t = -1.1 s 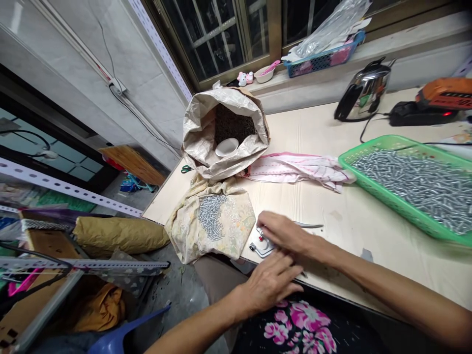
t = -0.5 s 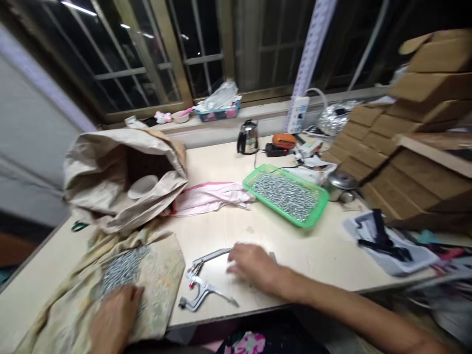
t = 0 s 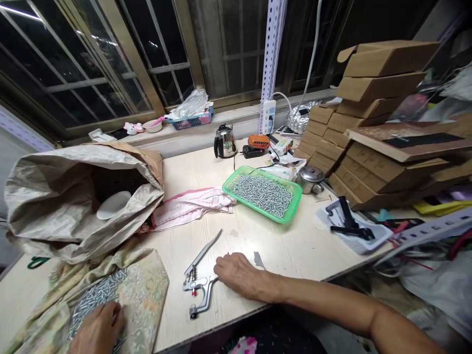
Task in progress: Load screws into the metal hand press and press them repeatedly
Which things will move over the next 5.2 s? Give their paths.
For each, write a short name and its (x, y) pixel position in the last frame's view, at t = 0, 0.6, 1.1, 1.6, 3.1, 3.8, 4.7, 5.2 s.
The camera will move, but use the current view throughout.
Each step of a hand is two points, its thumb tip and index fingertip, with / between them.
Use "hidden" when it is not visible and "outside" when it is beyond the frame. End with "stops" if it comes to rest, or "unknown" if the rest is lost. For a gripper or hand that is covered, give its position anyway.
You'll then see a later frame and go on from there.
metal hand press pliers: (206, 278) (208, 282) (209, 285) (210, 288) (214, 290) (222, 277) (205, 288) (211, 272)
left hand: (124, 308)/(122, 316) (192, 303)/(192, 304) (199, 304)/(193, 315) (205, 309)/(193, 319) (219, 296)/(214, 267) (219, 282)/(218, 281) (248, 320)/(237, 280) outside/(190, 349)
right hand: (225, 274)/(221, 279) (224, 276)/(224, 286) (226, 278)/(225, 289) (227, 279)/(226, 290) (223, 292)/(210, 261) (226, 275)/(228, 277) (209, 263)/(210, 263) (193, 308)/(201, 310)

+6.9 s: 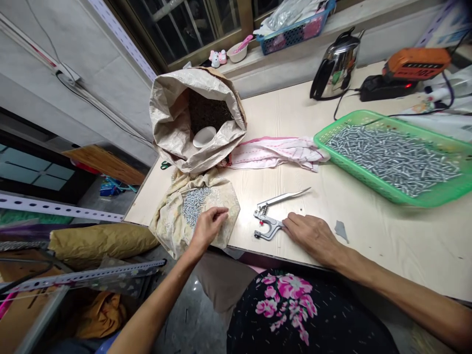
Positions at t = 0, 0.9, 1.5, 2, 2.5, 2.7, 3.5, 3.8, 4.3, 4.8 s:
metal hand press pliers: (271, 219) (270, 220) (270, 222) (269, 225) (269, 223) (271, 222) (286, 225) (270, 219) (262, 227) (268, 221)
small silver screw: (227, 211) (259, 228) (257, 230) (257, 233) (257, 233) hidden hidden hidden hidden hidden
left hand: (227, 215)/(229, 213) (260, 226)/(257, 228) (258, 229)/(256, 234) (262, 232)/(256, 236) (259, 230)/(254, 234) (271, 231)/(270, 214) (285, 228)/(282, 230) (287, 242)/(293, 230) (304, 267)/(297, 238) (303, 266)/(294, 237)
right hand: (291, 224)/(290, 231) (290, 224)/(290, 233) (290, 224)/(290, 233) (284, 238)/(279, 201) (286, 231)/(280, 204) (286, 230)/(280, 206) (297, 228)/(295, 233) (295, 221)/(296, 215) (269, 219)/(269, 220) (239, 229)/(240, 229)

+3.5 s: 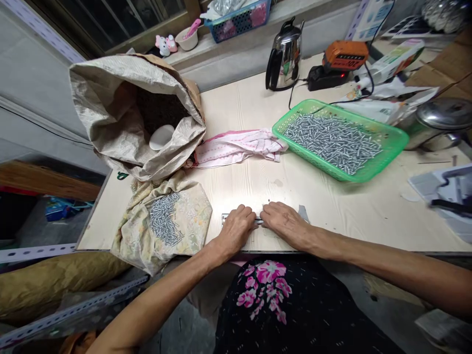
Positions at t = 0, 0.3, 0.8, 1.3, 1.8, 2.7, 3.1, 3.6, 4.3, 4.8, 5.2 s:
metal hand press pliers: (257, 219) (242, 217) (234, 227) (238, 220) (238, 235) (238, 227) (238, 225) (238, 224) (240, 225) stops
small silver screw: hidden hidden hidden hidden hidden hidden (210, 225) (228, 233) (229, 236) stops
left hand: (256, 223)/(254, 226) (259, 236)/(263, 223) (275, 257)/(267, 230) (275, 256)/(265, 229) (215, 231)/(217, 224) (176, 213)/(178, 216) (210, 227)/(212, 225) (229, 233)/(227, 235) (236, 236)/(228, 240) stops
right hand: (266, 221)/(265, 226) (264, 214)/(264, 208) (240, 217)/(240, 218) (210, 235)/(211, 235) (288, 171)/(286, 163) (248, 231)/(252, 234) (250, 228)/(252, 233) (253, 224)/(253, 232) (249, 225)/(253, 228) (256, 232)/(246, 199) (259, 232)/(250, 199)

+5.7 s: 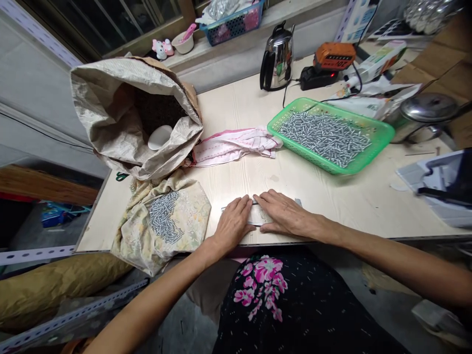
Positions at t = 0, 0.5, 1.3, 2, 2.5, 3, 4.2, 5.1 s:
metal hand press pliers: (251, 217) (254, 208) (238, 215) (236, 219) (236, 219) (238, 218) stops
left hand: (254, 226)/(254, 205) (258, 212)/(252, 210) (278, 243)/(272, 218) (236, 234)/(239, 221) (176, 226)/(180, 230) (175, 221)/(177, 227) (231, 230)/(227, 233) (231, 226)/(229, 225)
right hand: (262, 227)/(255, 205) (261, 209)/(262, 213) (249, 189)/(249, 189) (232, 183)/(230, 183) (261, 211)/(256, 205) (251, 221)/(252, 223) (251, 221)/(252, 219) (260, 222)/(250, 200)

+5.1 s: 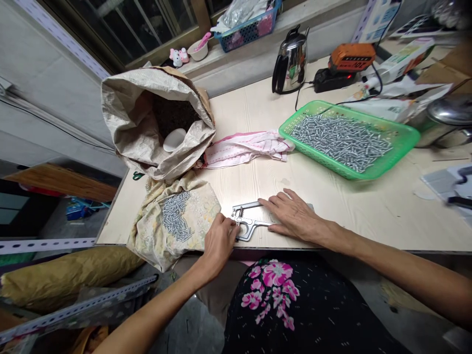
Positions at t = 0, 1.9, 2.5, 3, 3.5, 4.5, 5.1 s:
left hand: (241, 227)/(238, 226) (267, 271)/(268, 255) (183, 218)/(182, 225) unknown
right hand: (270, 225)/(260, 203) (237, 230)/(240, 232) (316, 145)/(314, 136) (259, 232)/(263, 224) (265, 227)/(264, 225) (259, 226)/(259, 232) (258, 226)/(258, 229)

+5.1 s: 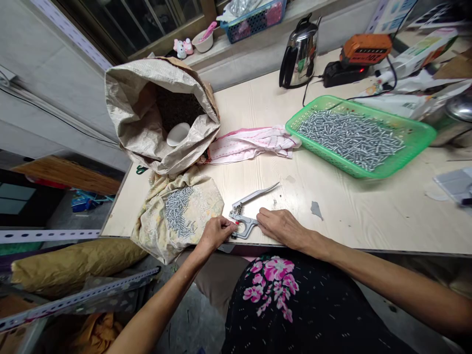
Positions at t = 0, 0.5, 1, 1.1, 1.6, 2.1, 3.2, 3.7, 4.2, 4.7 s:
metal hand press pliers: (248, 218) (249, 219) (255, 218) (257, 217) (261, 213) (245, 214) (247, 218) stops
left hand: (237, 226)/(234, 231) (238, 226)/(231, 237) (261, 226)/(262, 201) (260, 222)/(263, 201) (258, 217)/(259, 211) (281, 242)/(280, 224) (192, 220)/(194, 227) (230, 224)/(231, 226) (233, 225)/(234, 229) (236, 229)/(232, 237)
right hand: (261, 223)/(262, 226) (264, 225)/(257, 196) (268, 228)/(259, 197) (271, 225)/(268, 203) (269, 214)/(270, 214) (271, 186)/(273, 189) (317, 139)/(321, 127) (260, 219)/(260, 224) (261, 218)/(260, 224) (261, 225)/(254, 193)

